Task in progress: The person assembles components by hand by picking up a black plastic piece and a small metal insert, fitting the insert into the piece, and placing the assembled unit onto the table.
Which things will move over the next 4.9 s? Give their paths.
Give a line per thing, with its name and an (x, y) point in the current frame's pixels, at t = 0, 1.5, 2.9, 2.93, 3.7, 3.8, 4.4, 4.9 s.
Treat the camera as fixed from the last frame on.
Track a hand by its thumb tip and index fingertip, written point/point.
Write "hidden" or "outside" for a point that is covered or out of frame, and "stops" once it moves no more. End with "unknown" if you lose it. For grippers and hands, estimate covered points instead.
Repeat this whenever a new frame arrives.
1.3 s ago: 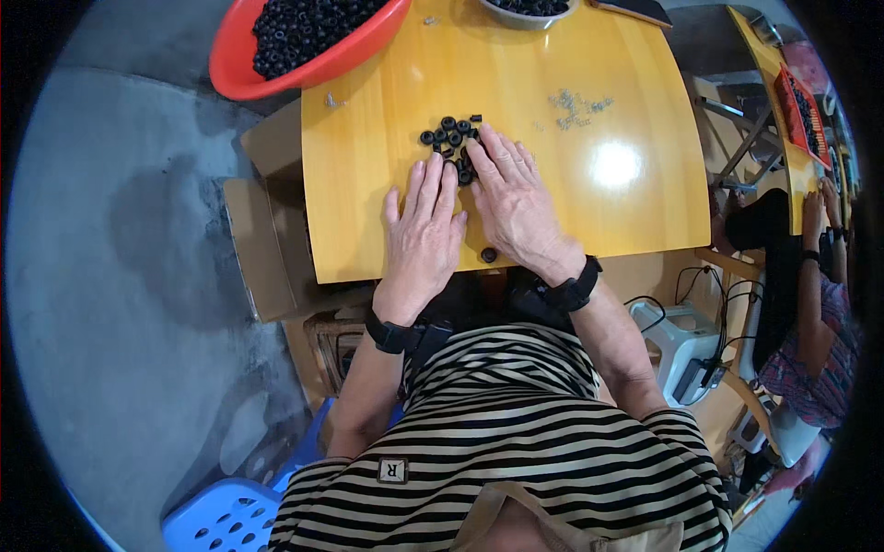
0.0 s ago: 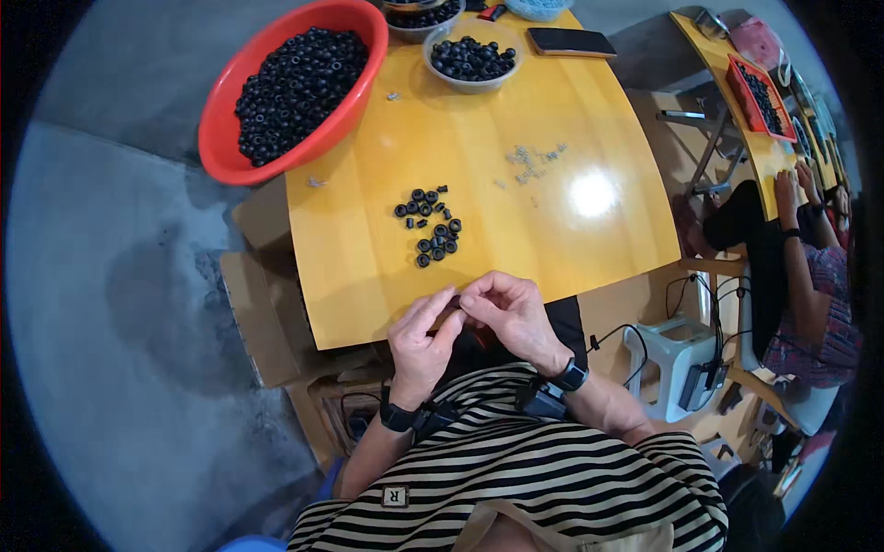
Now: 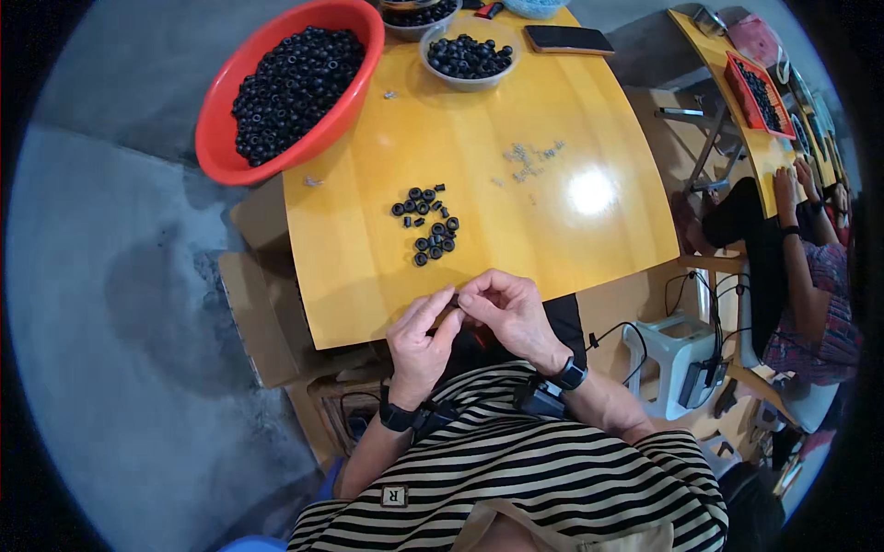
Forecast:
black plastic cap: (454, 301) (454, 303) (469, 313) (469, 313) (449, 299) (453, 298) (457, 302) (476, 316)
small black plastic plunger: (445, 211) (445, 211) (445, 211) (445, 211) (445, 211) (445, 211) (459, 227) (483, 294)
small metal spring: (532, 199) (532, 199) (469, 314) (470, 314) (447, 298) (451, 298) (455, 302) (475, 316)
left hand: (461, 313)/(454, 290) (453, 313)/(449, 292) (471, 327)/(462, 300) (472, 327)/(463, 300) (449, 309)/(442, 287) (451, 310)/(444, 288) (457, 314)/(450, 292) (477, 331)/(472, 304)
right hand: (463, 298)/(462, 299) (548, 217)/(551, 210) (475, 296)/(474, 306) (477, 294)/(472, 306) (467, 231)/(470, 228) (462, 215)/(468, 213) (463, 207)/(470, 213) (492, 297)/(483, 284)

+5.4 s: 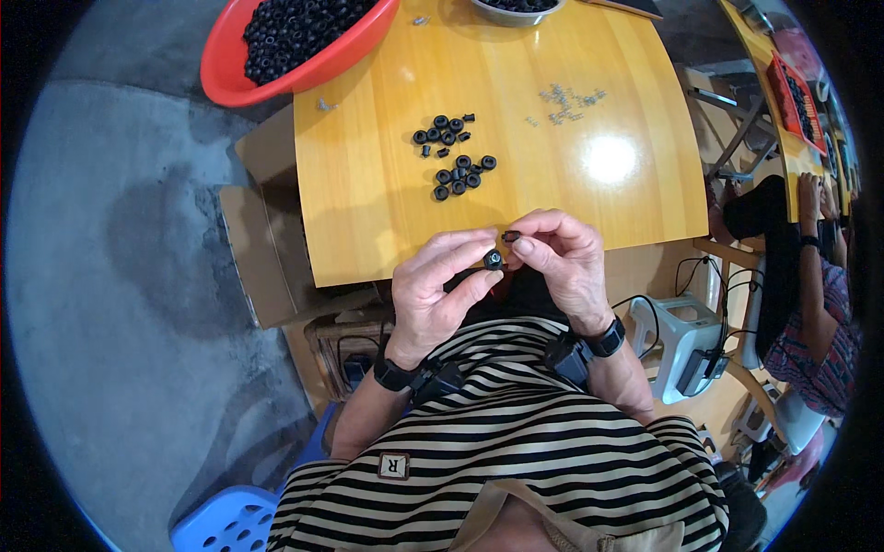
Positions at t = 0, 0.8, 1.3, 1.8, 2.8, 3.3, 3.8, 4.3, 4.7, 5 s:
black plastic cap: (493, 259) (489, 257) (489, 259) (486, 260) (491, 269) (500, 273) hidden hidden hidden (357, 216)
small black plastic plunger: (511, 236) (502, 255) (503, 259) (501, 261) (501, 271) (507, 270) hidden hidden hidden (361, 210)
left hand: (495, 276)/(493, 242) (490, 270)/(486, 241) (488, 274)/(486, 243) (487, 274)/(483, 243) (491, 278)/(492, 250) (505, 286)/(506, 256) (510, 292)/(511, 272) (503, 291)/(500, 269) (463, 271)/(462, 250) (369, 217)/(360, 205)
right hand: (517, 245)/(512, 228) (507, 261)/(503, 247) (508, 268)/(507, 250) (509, 269)/(509, 253) (505, 277)/(510, 265) (504, 278)/(517, 280) (498, 289)/(500, 290) (483, 282)/(494, 286) (473, 258)/(470, 277) (491, 225)/(495, 231)

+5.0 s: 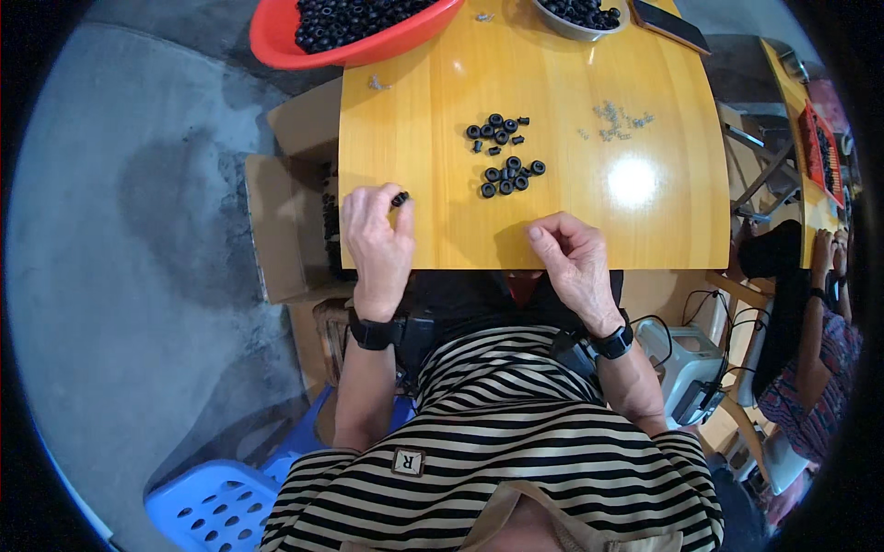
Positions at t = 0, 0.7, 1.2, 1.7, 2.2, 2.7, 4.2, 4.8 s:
black plastic cap: (398, 201) (387, 178) stops
small black plastic plunger: (403, 196) (390, 170) stops
black plastic cap: (537, 167) (536, 167) (538, 231) (501, 245) (494, 239) (497, 237) (519, 259) (524, 269)
small metal spring: (583, 134) (583, 134) (583, 134) (583, 134) (583, 134) (583, 134) hidden (526, 267)
left hand: (407, 205)/(401, 191) (396, 184)/(382, 171) (516, 249)/(511, 228) (502, 261)/(499, 234) (498, 252)/(494, 228) (500, 249)/(496, 225) (519, 269)/(519, 245) (523, 284)/(524, 255)
right hand: (531, 229)/(532, 236) (548, 179)/(539, 162) (536, 241)/(539, 219) (523, 253)/(516, 243) (536, 180)/(533, 169) (539, 171)/(540, 162) (529, 262)/(533, 259) (546, 247)/(532, 264)

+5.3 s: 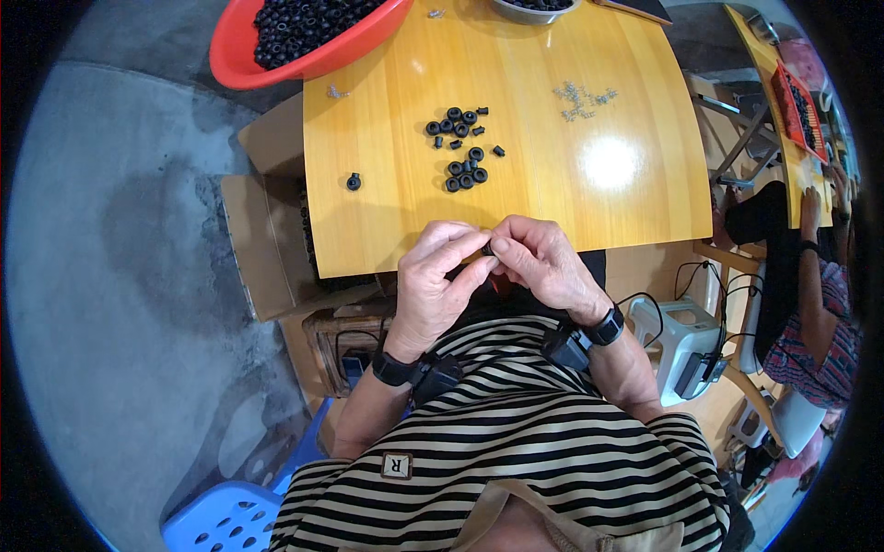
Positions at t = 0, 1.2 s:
small black plastic plunger: (499, 150) (528, 184)
right hand: (492, 240)/(491, 257) (530, 184)/(525, 183)

